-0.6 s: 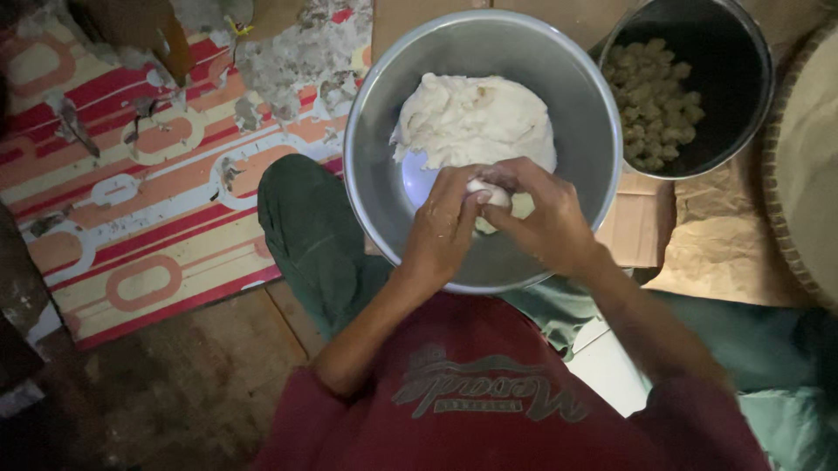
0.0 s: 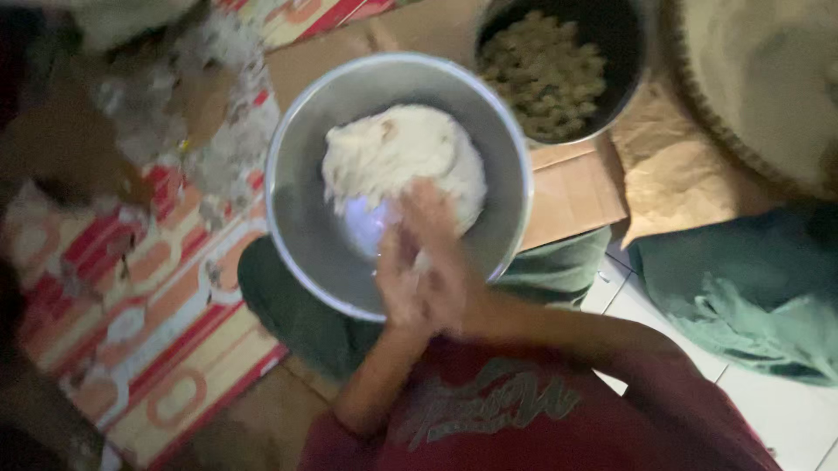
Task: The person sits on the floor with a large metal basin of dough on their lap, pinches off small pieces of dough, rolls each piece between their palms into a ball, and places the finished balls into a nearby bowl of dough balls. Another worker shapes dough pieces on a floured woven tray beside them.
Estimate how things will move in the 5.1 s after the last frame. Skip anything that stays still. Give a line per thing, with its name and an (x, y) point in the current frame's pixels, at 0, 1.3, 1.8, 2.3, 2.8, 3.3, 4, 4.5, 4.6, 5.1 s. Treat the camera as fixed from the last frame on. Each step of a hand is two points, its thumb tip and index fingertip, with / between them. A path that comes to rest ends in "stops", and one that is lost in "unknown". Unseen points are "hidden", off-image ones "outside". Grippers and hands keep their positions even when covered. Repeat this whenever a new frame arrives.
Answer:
small white dough piece: (422, 264) (416, 215) (412, 231) (478, 188) (448, 265) (450, 273) (455, 268) (504, 194) (654, 99) hidden
small brown filling ball: hidden hidden hidden hidden (451, 261) (459, 276) hidden hidden hidden hidden
left hand: (421, 238)/(428, 212) (412, 224)/(417, 203) (413, 227)/(416, 215) (466, 216)/(466, 193) (466, 292)/(444, 228) (441, 292)/(440, 274) (442, 277)/(446, 257) (406, 250)/(402, 208) (377, 247)/(365, 206) (370, 227)/(357, 197)
right hand: (407, 260)/(406, 191) (569, 44)/(570, 38) (556, 40)/(559, 30) (488, 199)/(484, 181) (458, 276)/(455, 251) (459, 299)/(465, 282) (460, 297)/(466, 268) (513, 199)/(498, 177) (631, 160)/(567, 133) (466, 169)/(447, 154)

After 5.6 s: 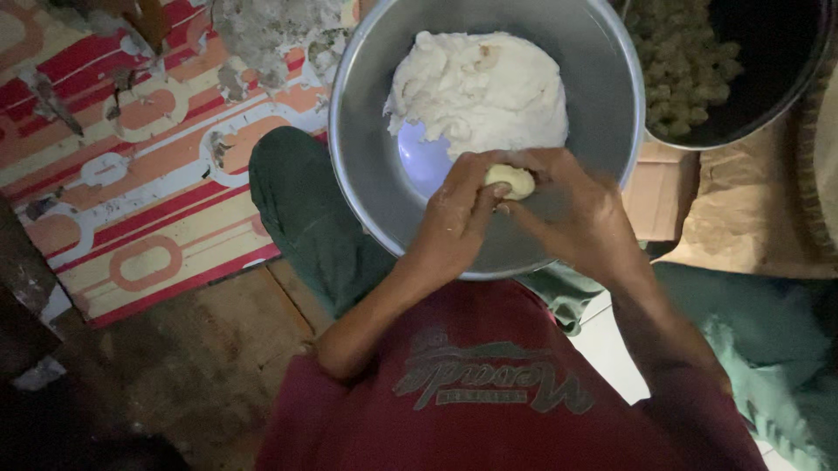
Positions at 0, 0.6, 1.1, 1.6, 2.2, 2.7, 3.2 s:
small white dough piece: (511, 181) (503, 182) (497, 184) (478, 199) (521, 153) (555, 200) (524, 257)
small brown filling ball: hidden hidden hidden hidden (620, 123) (558, 182) hidden
left hand: (498, 187)/(511, 155) (469, 196)/(487, 169) (472, 167)/(487, 128) (486, 199)/(488, 186) (510, 189)/(513, 139) (538, 238)/(521, 164) (505, 266)/(521, 248)
right hand: (516, 192)/(524, 159) (477, 215)/(513, 139) (491, 194)/(508, 157) (647, 69)/(640, 40) (641, 125)/(645, 106) (548, 221)/(572, 202) (525, 293)/(554, 265)

